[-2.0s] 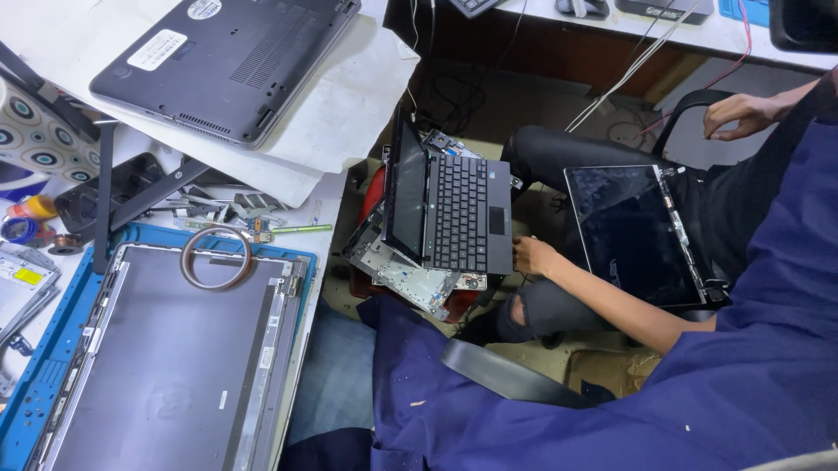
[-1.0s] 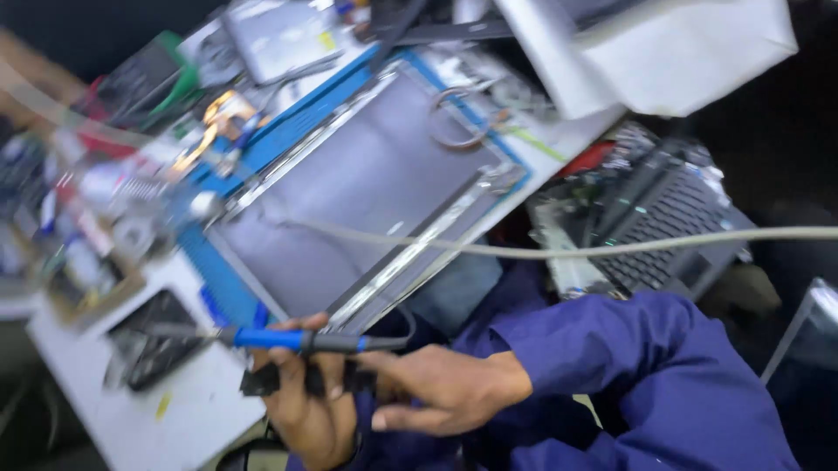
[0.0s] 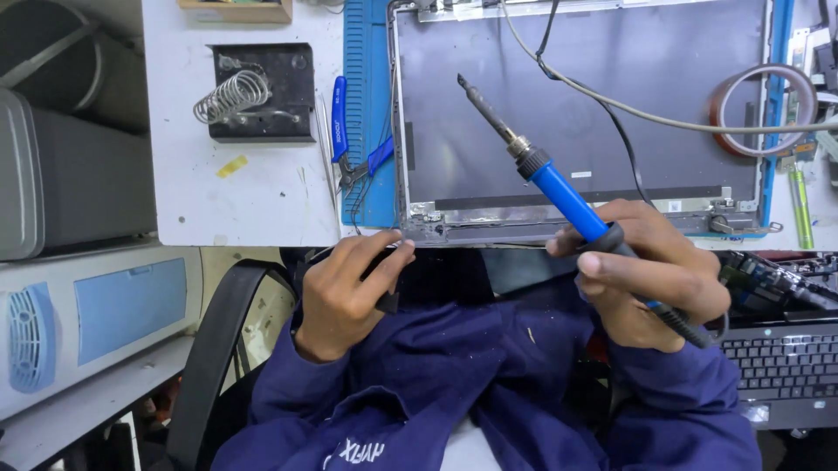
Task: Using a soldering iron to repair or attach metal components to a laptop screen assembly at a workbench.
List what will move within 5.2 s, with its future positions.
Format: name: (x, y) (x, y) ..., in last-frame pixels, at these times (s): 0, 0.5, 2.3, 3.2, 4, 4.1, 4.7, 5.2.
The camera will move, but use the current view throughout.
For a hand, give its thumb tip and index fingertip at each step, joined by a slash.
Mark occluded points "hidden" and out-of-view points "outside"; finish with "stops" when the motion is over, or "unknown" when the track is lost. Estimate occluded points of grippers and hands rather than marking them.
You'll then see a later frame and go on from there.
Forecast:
blue soldering iron: (571, 205) (540, 214) hidden (596, 205) (563, 206) (564, 211) (569, 230) (568, 236)
black plastic strip: (367, 277) hidden hidden (329, 254) (383, 267) (377, 276) (381, 280) (398, 280)
laptop screen assembly: (583, 115) (593, 113) hidden (570, 131) (572, 122) stops
left hand: (395, 252)/(408, 243) (426, 256)/(424, 265) unknown
right hand: (586, 268)/(589, 265) (534, 265)/(533, 269) (643, 165)/(642, 151) (634, 248)/(638, 206) (557, 222)/(579, 202) (555, 221)/(579, 203) (544, 243)/(553, 225) (539, 241)/(544, 231)

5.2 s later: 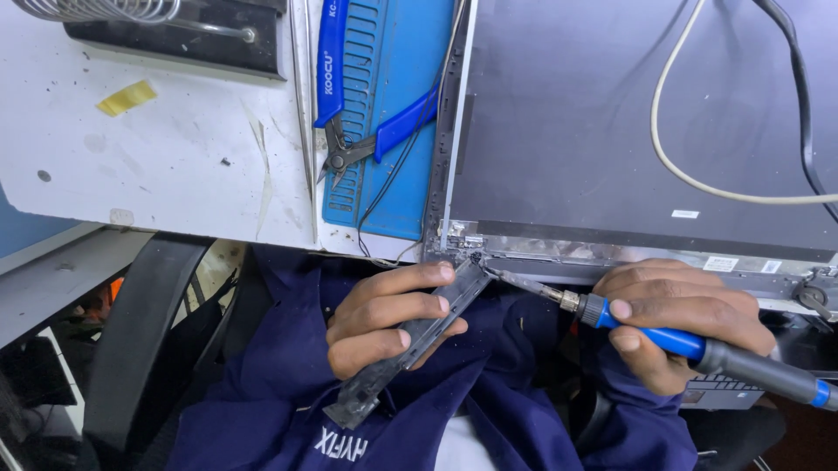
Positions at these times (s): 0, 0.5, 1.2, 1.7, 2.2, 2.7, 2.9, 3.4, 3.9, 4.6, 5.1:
blue soldering iron: (661, 336) (656, 337) (644, 343) (642, 345) (662, 340) (656, 333) (652, 333) (649, 333) (655, 335) (647, 333) (647, 334)
left hand: (462, 330)/(395, 341) (468, 325)/(414, 345) (465, 325)/(415, 340) (465, 323)/(413, 340) (465, 324)/(414, 339) (463, 320)/(412, 340) (463, 319)/(410, 340) (461, 319)/(411, 340) (459, 323)/(405, 340) stops
right hand: (616, 330)/(620, 306) (612, 331)/(614, 305) (597, 330)/(600, 314) (591, 335)/(596, 320) (615, 335)/(623, 311) (609, 331)/(612, 297) (607, 330)/(609, 298) (603, 331)/(604, 300) (609, 328)/(615, 308) (600, 330)/(603, 312) (599, 330)/(603, 312)

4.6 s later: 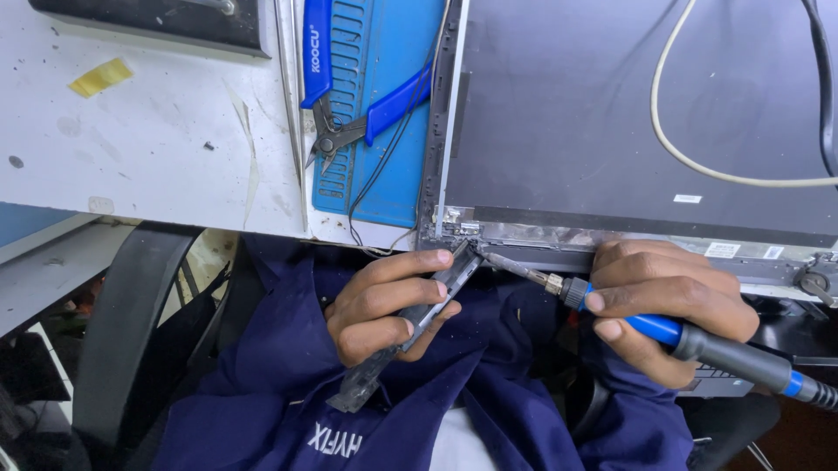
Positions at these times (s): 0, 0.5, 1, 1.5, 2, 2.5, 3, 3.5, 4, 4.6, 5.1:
blue soldering iron: (646, 323) (645, 324) (644, 321) (650, 317) (650, 314) (649, 315) (647, 317) (635, 324) (624, 321) stops
black plastic strip: (406, 326) (404, 325) (400, 325) (398, 324) (392, 326) (387, 329) (390, 326) (376, 326) stops
left hand: (454, 314)/(398, 330) (450, 310)/(396, 330) (452, 307)/(398, 325) (450, 306)/(394, 324) (444, 307)/(387, 323) (442, 310)/(385, 327) (445, 307)/(386, 323) (431, 307)/(372, 322) stops
right hand: (597, 320)/(600, 303) (596, 320)/(600, 303) (595, 318)/(597, 300) (603, 310)/(610, 294) (602, 305)/(614, 290) (602, 301)/(613, 288) (602, 307)/(615, 293) (599, 321)/(620, 306) (589, 318)/(606, 303) stops

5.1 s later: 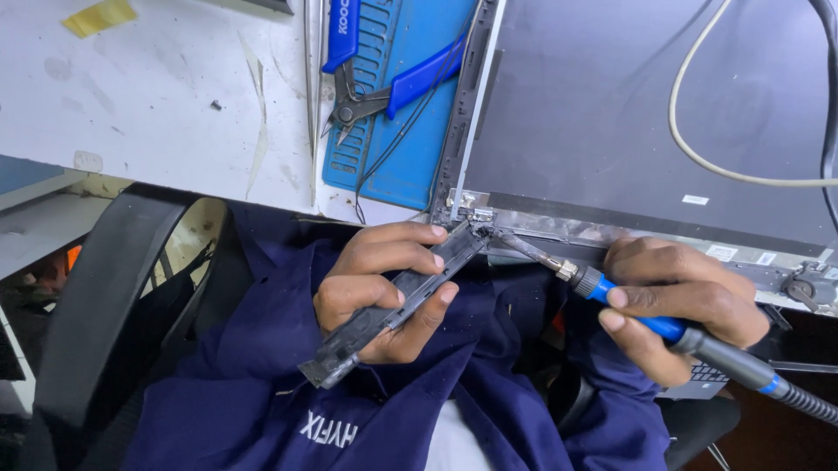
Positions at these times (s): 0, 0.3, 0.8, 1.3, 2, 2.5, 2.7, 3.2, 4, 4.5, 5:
black plastic strip: (394, 304) (395, 304) (395, 303) (396, 305) (400, 305) (398, 310) (396, 314) (386, 318) (383, 319) stops
left hand: (449, 290)/(390, 299) (451, 290)/(391, 299) (451, 289)/(392, 300) (451, 288)/(391, 299) (453, 289)/(394, 299) (453, 293)/(392, 305) (452, 296)/(394, 310) (444, 304)/(383, 316) (439, 300)/(376, 312) stops
right hand: (605, 309)/(626, 297) (606, 309)/(627, 299) (601, 313)/(618, 302) (602, 313)/(620, 303) (601, 314)/(616, 308) (601, 315)/(615, 311) (607, 315)/(621, 312) (610, 318)/(628, 308) (601, 316)/(615, 310) stops

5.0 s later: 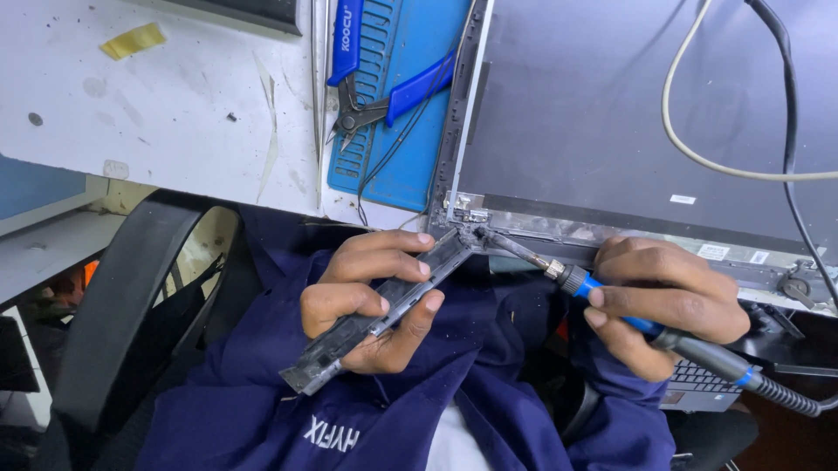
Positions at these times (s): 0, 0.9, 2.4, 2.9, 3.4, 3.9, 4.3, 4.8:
blue soldering iron: (622, 311) (632, 319) (636, 307) stops
right hand: (590, 305)/(601, 299) (599, 306)/(609, 296) (613, 297)/(625, 280) (616, 296)/(626, 285) (618, 292)/(633, 284) (617, 298)/(626, 284) stops

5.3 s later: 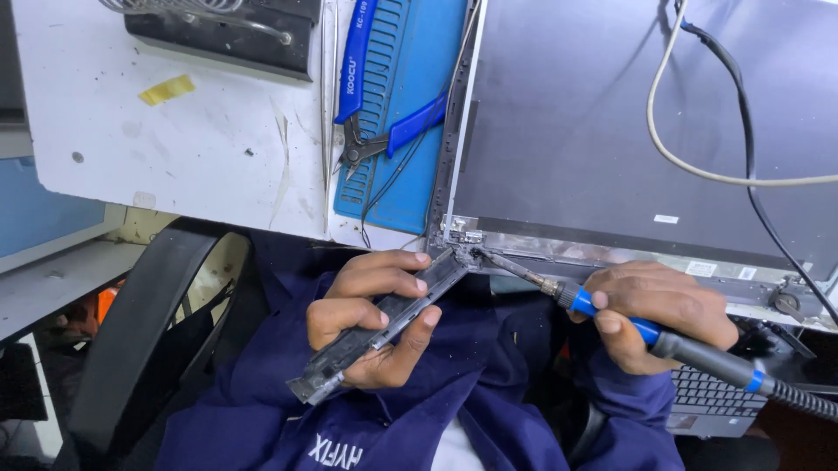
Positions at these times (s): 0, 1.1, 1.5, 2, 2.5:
blue soldering iron: (626, 323) (647, 330) (644, 331) stops
black plastic strip: (378, 326) (411, 323) (423, 334) (418, 332) (426, 336)
left hand: (434, 310)/(376, 318) (463, 314)/(403, 320) (468, 312)/(415, 333) (466, 312)/(412, 333) (468, 320)/(422, 340)
right hand: (608, 312)/(612, 299) (634, 322)/(624, 306) (631, 325)/(622, 308) (627, 322)/(618, 308) (622, 322)/(617, 307)

